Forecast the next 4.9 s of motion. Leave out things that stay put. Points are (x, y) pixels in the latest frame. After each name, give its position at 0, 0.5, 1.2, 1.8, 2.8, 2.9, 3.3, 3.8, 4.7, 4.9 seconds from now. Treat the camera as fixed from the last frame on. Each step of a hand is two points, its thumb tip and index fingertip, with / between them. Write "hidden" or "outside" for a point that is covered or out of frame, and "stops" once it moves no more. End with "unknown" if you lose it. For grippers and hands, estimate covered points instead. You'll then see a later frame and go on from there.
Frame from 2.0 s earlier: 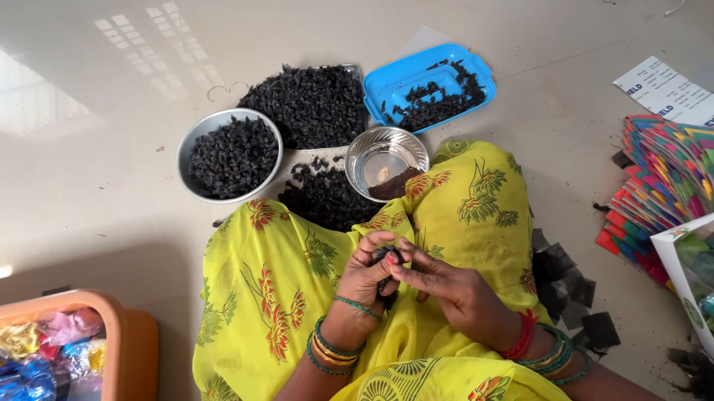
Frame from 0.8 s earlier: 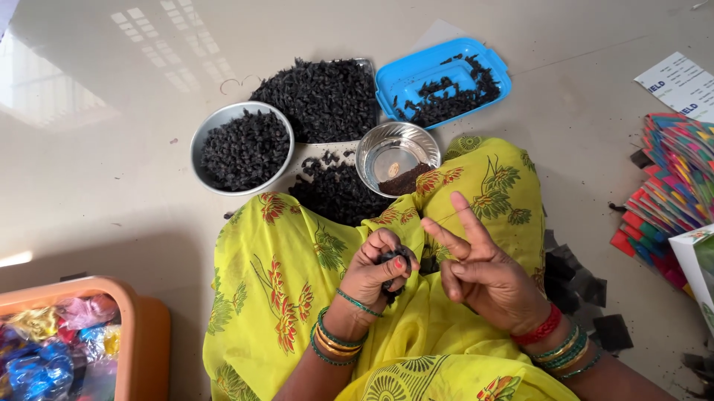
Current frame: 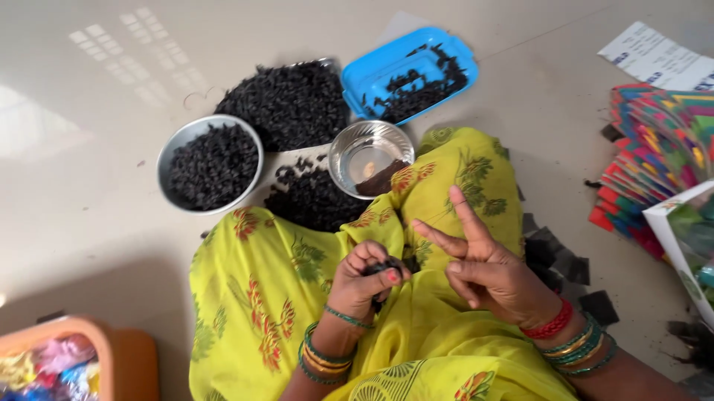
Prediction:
string of black fabric buds: (383, 276) (376, 284) (371, 279) (375, 272) (369, 291) (369, 292) (369, 287) (370, 295) (363, 288) (363, 284)
small black fabric bud: (592, 184) (592, 184) (592, 184) (592, 184) (592, 184) (592, 184) (587, 200) (523, 179) (332, 303) hidden
left hand: (394, 272)/(384, 259) (399, 275)/(394, 271) (380, 262)/(382, 252) (387, 267)/(384, 265) (377, 258)/(377, 259) (376, 257)/(375, 259) (375, 255)/(375, 254) (379, 260)/(379, 257) (382, 270)/(382, 261) (378, 262)/(377, 257)
right hand: (454, 266)/(452, 189) (419, 289)/(414, 214) (431, 286)/(382, 271) (548, 242)/(536, 243) (579, 199)/(577, 201) (593, 196)/(594, 198) (593, 212)/(584, 201) (560, 173)/(564, 171) (406, 273)/(386, 244) (425, 264)/(421, 250)

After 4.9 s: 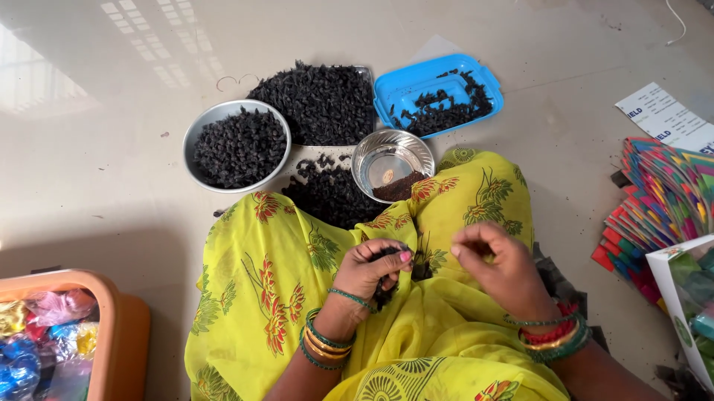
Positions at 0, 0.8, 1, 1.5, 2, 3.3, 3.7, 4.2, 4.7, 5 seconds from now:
left hand: (404, 256)/(403, 252) (403, 251)/(404, 247) (393, 244)/(393, 242) (398, 248)/(400, 244) (395, 244)/(395, 243) (417, 264)/(413, 257) (408, 248)/(407, 248) (420, 268)/(420, 265) (404, 257)/(396, 251) (405, 256)/(404, 251)
right hand: (451, 264)/(447, 252) (428, 266)/(426, 268) (441, 268)/(439, 274) (429, 274)/(419, 269) (562, 250)/(564, 262) (429, 237)/(427, 242) (431, 279)/(430, 280) (460, 247)/(451, 246) (456, 262)/(440, 206) (421, 290)/(407, 224)

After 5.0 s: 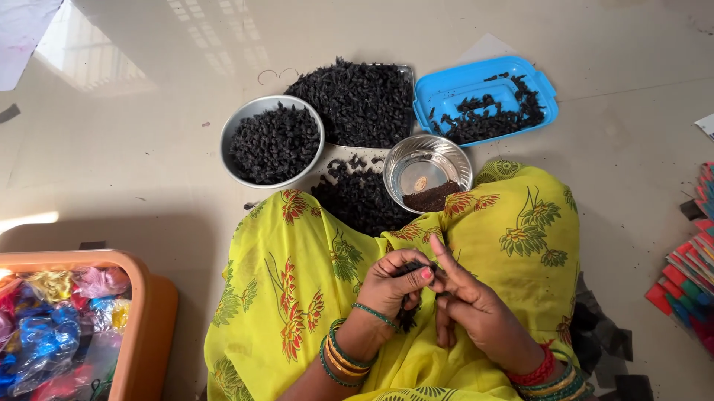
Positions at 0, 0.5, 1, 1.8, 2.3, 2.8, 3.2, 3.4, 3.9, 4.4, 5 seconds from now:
string of black fabric buds: (407, 294) (408, 296) (405, 293) (402, 289) (408, 291) (403, 291) (401, 291) (400, 288) (438, 322) (439, 331) (437, 331)
left hand: (427, 270)/(427, 265) (430, 277)/(424, 269) (415, 262)/(414, 258) (401, 262)/(403, 256) (414, 272)/(409, 262) (415, 267)/(417, 258) (411, 265)/(414, 255) (409, 258)/(410, 252) (453, 343)/(454, 334) (448, 352)/(454, 343) (444, 353)/(450, 342)
right hand: (441, 308)/(433, 237) (453, 299)/(452, 238) (447, 313)/(426, 259) (558, 282)/(556, 234) (459, 299)/(475, 221) (440, 315)/(433, 246) (455, 306)/(430, 279) (542, 288)/(541, 270) (621, 260)/(610, 239) (412, 273)/(417, 258) (478, 311)/(460, 301)

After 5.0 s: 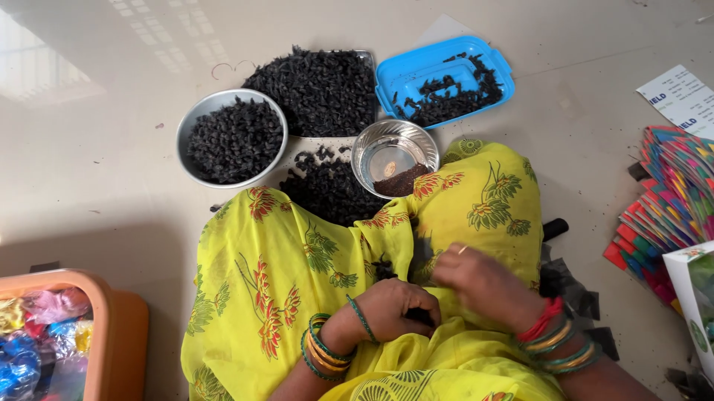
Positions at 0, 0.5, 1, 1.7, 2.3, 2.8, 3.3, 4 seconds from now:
string of black fabric buds: (419, 316) (419, 294) (384, 282) (384, 291) (382, 283) (391, 280) stops
left hand: (428, 336)/(433, 325) (438, 309)/(439, 304) (406, 256)/(402, 254) (408, 265)/(406, 262) (401, 257)/(398, 255) (397, 245)/(395, 243) (417, 265)/(415, 260) (406, 264)/(399, 259)
right hand: (456, 291)/(439, 284) (495, 244)/(490, 235) (481, 240)/(467, 227) (423, 269)/(421, 266) (444, 265)/(440, 268) (418, 279)/(416, 288) (438, 233)/(440, 235) (476, 285)/(454, 228)

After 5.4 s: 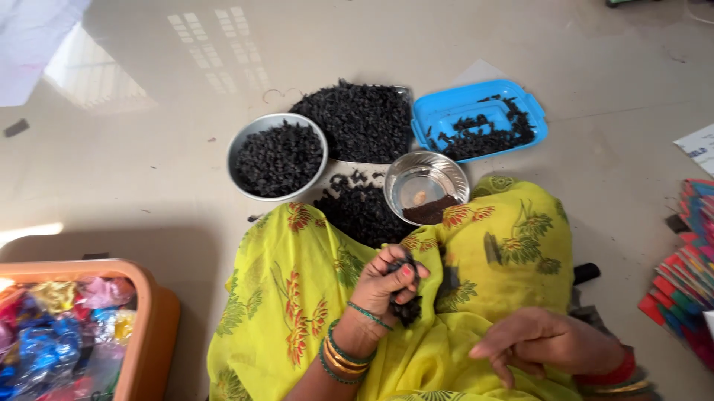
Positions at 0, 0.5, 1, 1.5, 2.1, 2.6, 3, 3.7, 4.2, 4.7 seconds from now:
string of black fabric buds: (406, 293) (405, 298) (402, 296) (422, 292) (449, 337) (451, 330) (445, 353) (443, 311) (444, 322) (439, 303)
handful of black fabric buds: hidden hidden hidden hidden hidden (376, 196) (516, 286) (522, 281) stops
left hand: (408, 267)/(403, 258) (419, 274)/(421, 268) (405, 265)/(404, 261) (437, 300)/(439, 295) (457, 350)/(460, 338) (460, 349)/(466, 340) (454, 388)/(455, 385) (461, 335)/(461, 330) (459, 351)/(460, 346) (459, 323)/(458, 319)
right hand: (507, 356)/(468, 357) (437, 297)/(429, 241) (456, 298)/(433, 270) (622, 258)/(599, 225) (369, 236)/(355, 230) (375, 203)/(373, 194) (510, 298)/(504, 289) (567, 257)/(549, 243) (532, 330)/(527, 316) (527, 262)/(521, 251)

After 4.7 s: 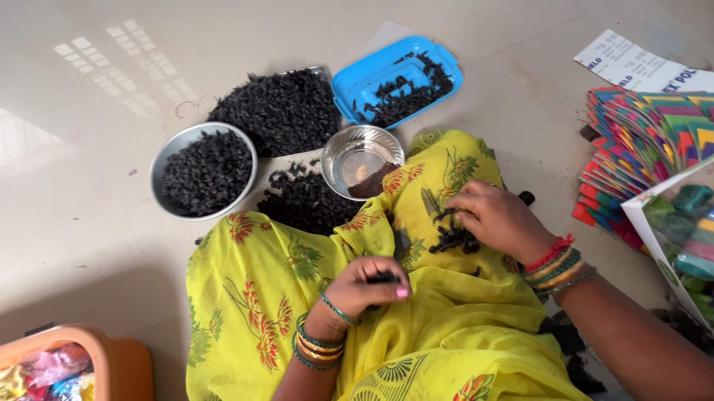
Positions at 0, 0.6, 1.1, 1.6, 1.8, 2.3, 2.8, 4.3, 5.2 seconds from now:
string of black fabric buds: (383, 280) (362, 276) (362, 273) (359, 275) (361, 273) (374, 272) (366, 264) (364, 277) (359, 276)
left hand: (405, 293)/(404, 290) (361, 236)/(361, 235) (372, 247)/(373, 244) (379, 256)/(374, 252) (383, 254)/(374, 255) (390, 257)/(384, 250) (386, 248)/(378, 245) (382, 259)/(374, 256) (352, 247)/(354, 240)
right hand: (457, 217)/(450, 208) (449, 197)/(449, 183) (384, 250)/(381, 244) (410, 253)/(408, 259) (411, 237)/(410, 241) (402, 230)/(401, 231) (409, 226)/(410, 232) (402, 288)/(387, 216) (496, 304)/(444, 310)

